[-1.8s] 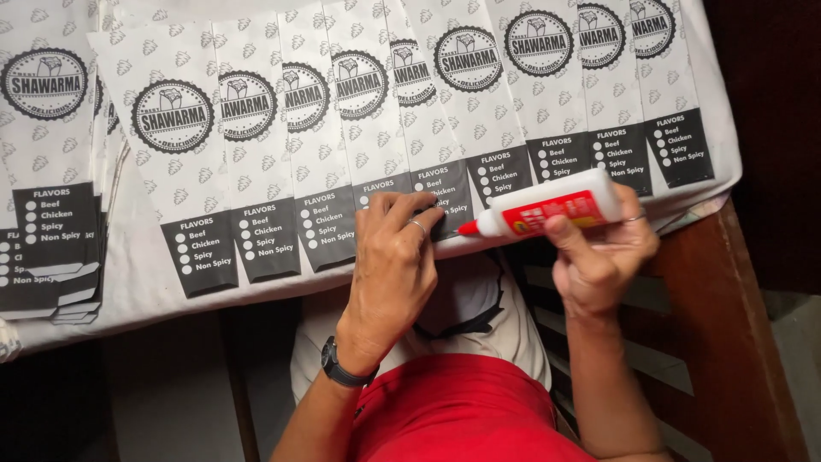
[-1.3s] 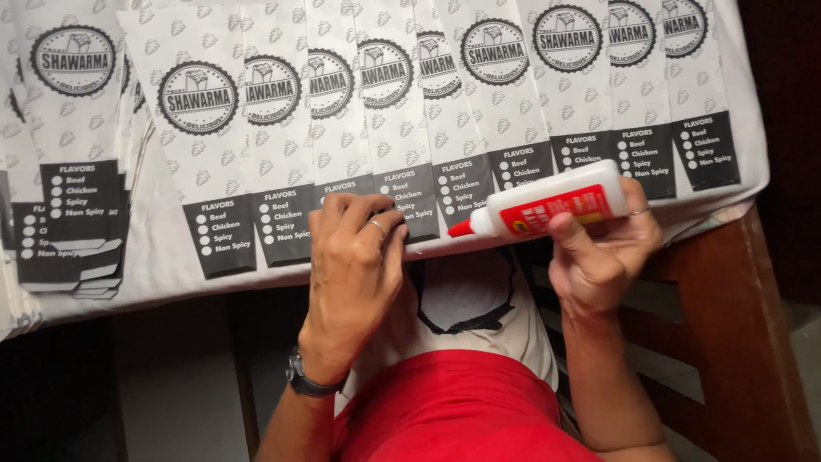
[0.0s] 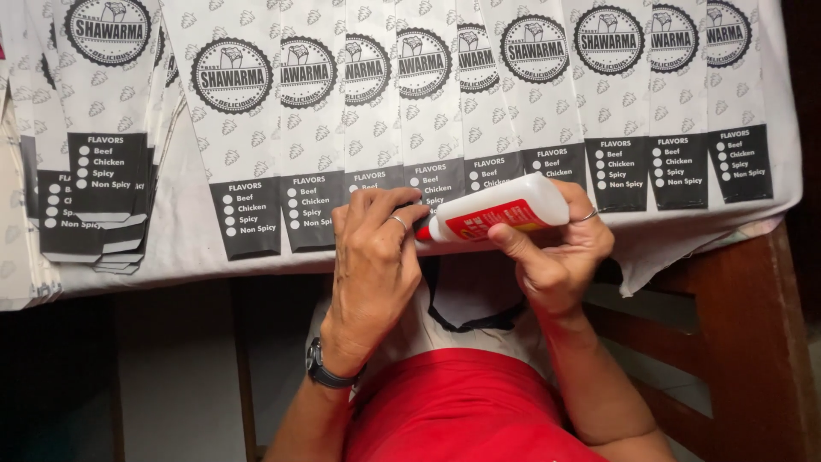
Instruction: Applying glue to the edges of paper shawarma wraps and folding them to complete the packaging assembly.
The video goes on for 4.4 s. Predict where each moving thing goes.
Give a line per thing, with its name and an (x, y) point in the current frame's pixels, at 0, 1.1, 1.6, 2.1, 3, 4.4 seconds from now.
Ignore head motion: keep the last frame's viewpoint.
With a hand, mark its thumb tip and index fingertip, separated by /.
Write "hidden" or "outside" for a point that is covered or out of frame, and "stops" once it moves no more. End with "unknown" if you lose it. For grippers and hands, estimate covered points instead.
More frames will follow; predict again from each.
white glue bottle with red nozzle: (494, 212) (421, 212) (468, 212) (496, 209) (352, 216) (397, 214)
left hand: (409, 222)/(428, 213) (364, 259)/(359, 226) (369, 237)/(363, 225) (342, 232)/(360, 226) (295, 266)/(294, 237) (271, 243)/(294, 236)
right hand: (500, 226)/(538, 196) (431, 227)/(462, 182) (475, 224)/(512, 190) (506, 220)/(539, 191) (363, 229)/(386, 182) (397, 228)/(430, 188)

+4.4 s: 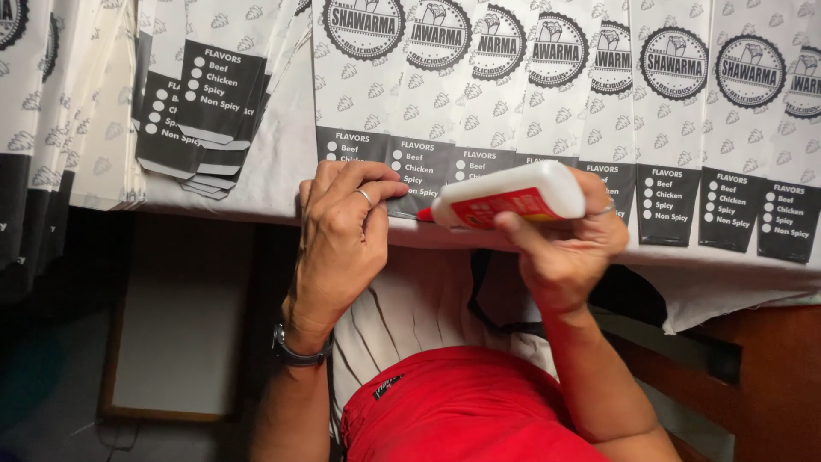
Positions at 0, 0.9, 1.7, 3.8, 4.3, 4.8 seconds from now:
white glue bottle with red nozzle: (507, 199) (412, 178) (433, 181) hidden outside outside
left hand: (379, 200)/(406, 198) (322, 210)/(326, 176) (325, 199)/(323, 176) (542, 264)/(543, 262) (574, 296)/(533, 286) (547, 312)/(564, 294)
right hand: (505, 213)/(549, 179) (403, 192)/(442, 149) (422, 199)/(464, 160) unknown

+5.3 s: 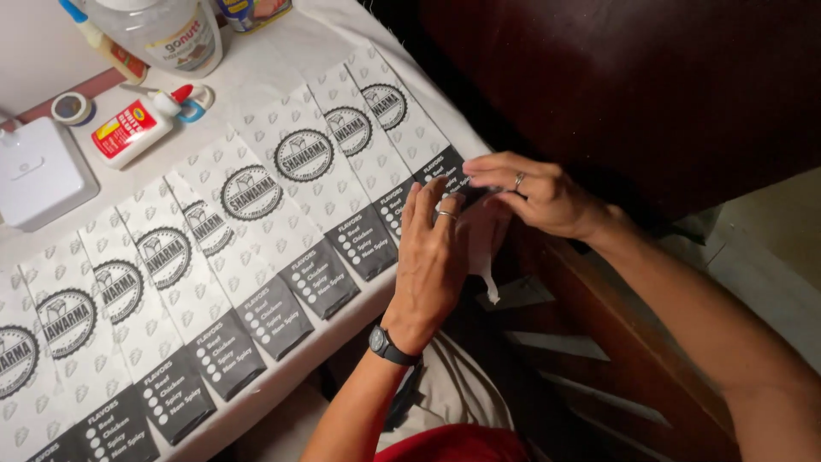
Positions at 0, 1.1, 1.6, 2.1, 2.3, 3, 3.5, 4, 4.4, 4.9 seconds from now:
left hand: (462, 216)/(456, 203) (458, 213)/(447, 210) (472, 205)/(449, 196) (456, 212)/(456, 201) (436, 242)/(436, 229) (423, 247)/(417, 253) (419, 247)/(402, 239) (425, 239)/(405, 230) (380, 284)/(373, 263) (376, 285)/(371, 286)
right hand: (483, 192)/(466, 178) (474, 188)/(486, 171) (475, 173)/(481, 170) (474, 174)/(475, 165) (454, 202)/(444, 190) (442, 228)/(442, 227) (424, 223)/(428, 205) (427, 216)/(423, 208) (415, 232)/(398, 231) (401, 267)/(399, 264)

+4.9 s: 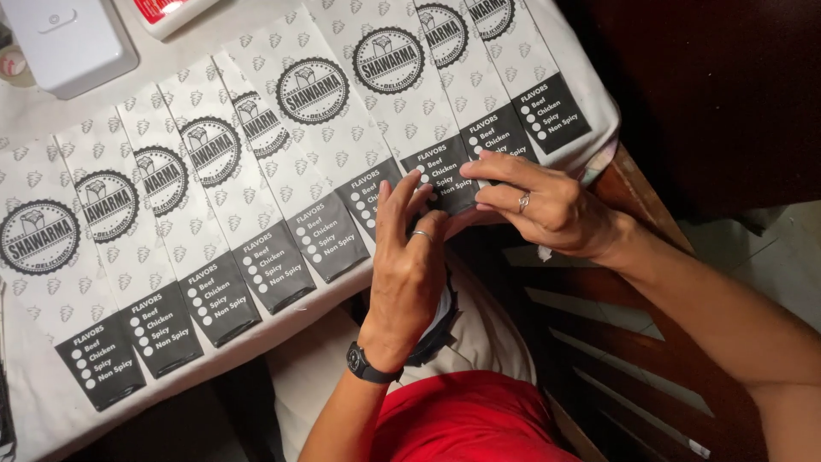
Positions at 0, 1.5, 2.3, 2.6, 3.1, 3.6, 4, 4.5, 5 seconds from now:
left hand: (447, 219)/(440, 219) (407, 244)/(406, 221) (385, 239)/(373, 255) (383, 239)/(363, 249) (392, 227)/(370, 230) (332, 281)/(318, 264) (315, 286)/(316, 278) (324, 289)/(317, 284) (320, 268)/(314, 286)
right hand: (477, 202)/(476, 199) (450, 184)/(438, 174) (404, 220)/(413, 225) (391, 218)/(404, 209) (397, 211)/(398, 203) (378, 218)/(364, 215) (345, 271)/(338, 265) (354, 271)/(350, 267) (336, 255)/(352, 261)

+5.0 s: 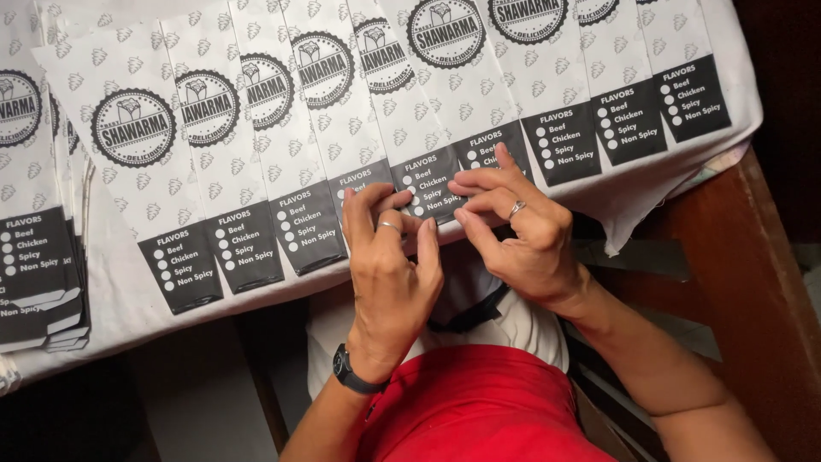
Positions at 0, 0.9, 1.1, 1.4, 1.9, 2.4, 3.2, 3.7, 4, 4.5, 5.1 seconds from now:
left hand: (426, 216)/(416, 233) (428, 211)/(416, 202) (424, 218)/(422, 206) (418, 227)/(425, 210) (365, 264)/(351, 244) (365, 262)/(364, 252) (355, 242)/(348, 246) (357, 239)/(351, 231) (352, 245)/(352, 234) (296, 287)/(281, 271) (292, 283)/(292, 274)
right hand: (453, 205)/(467, 214) (460, 196)/(459, 198) (449, 199)/(451, 187) (467, 192)/(450, 193) (407, 246)/(397, 224) (413, 243)/(404, 238) (395, 220)/(388, 213) (389, 225)/(385, 210) (396, 222)/(382, 217) (356, 266)/(330, 246) (344, 263)/(338, 261)

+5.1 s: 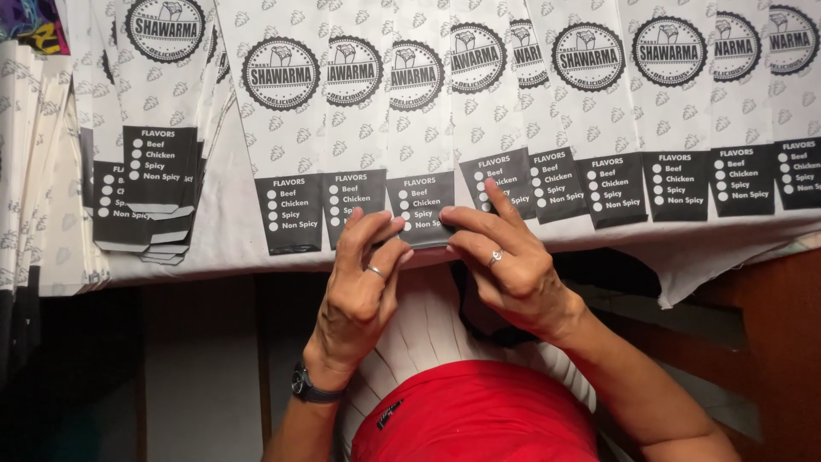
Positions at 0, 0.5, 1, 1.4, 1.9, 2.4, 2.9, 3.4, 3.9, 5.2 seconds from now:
printed paper shawarma wrapper: (354, 124) (354, 124) (354, 124) (354, 124) (354, 124) (354, 124) (349, 133) (350, 132) (348, 131) (327, 138)
left hand: (402, 251)/(406, 242) (401, 236)/(393, 233) (421, 226)/(394, 219) (394, 233)/(391, 223) (418, 225)/(396, 218) (368, 255)/(372, 251) (339, 256)/(336, 240) (338, 245)/(332, 249) (330, 238)/(324, 230) (270, 262)/(244, 237)
right hand: (460, 243)/(455, 240) (442, 231)/(451, 219) (453, 227)/(448, 214) (429, 230)/(445, 215) (441, 226)/(440, 214) (448, 221)/(439, 215) (395, 246)/(368, 237) (374, 240)/(383, 246) (372, 232)/(371, 224) (304, 263)/(288, 246)

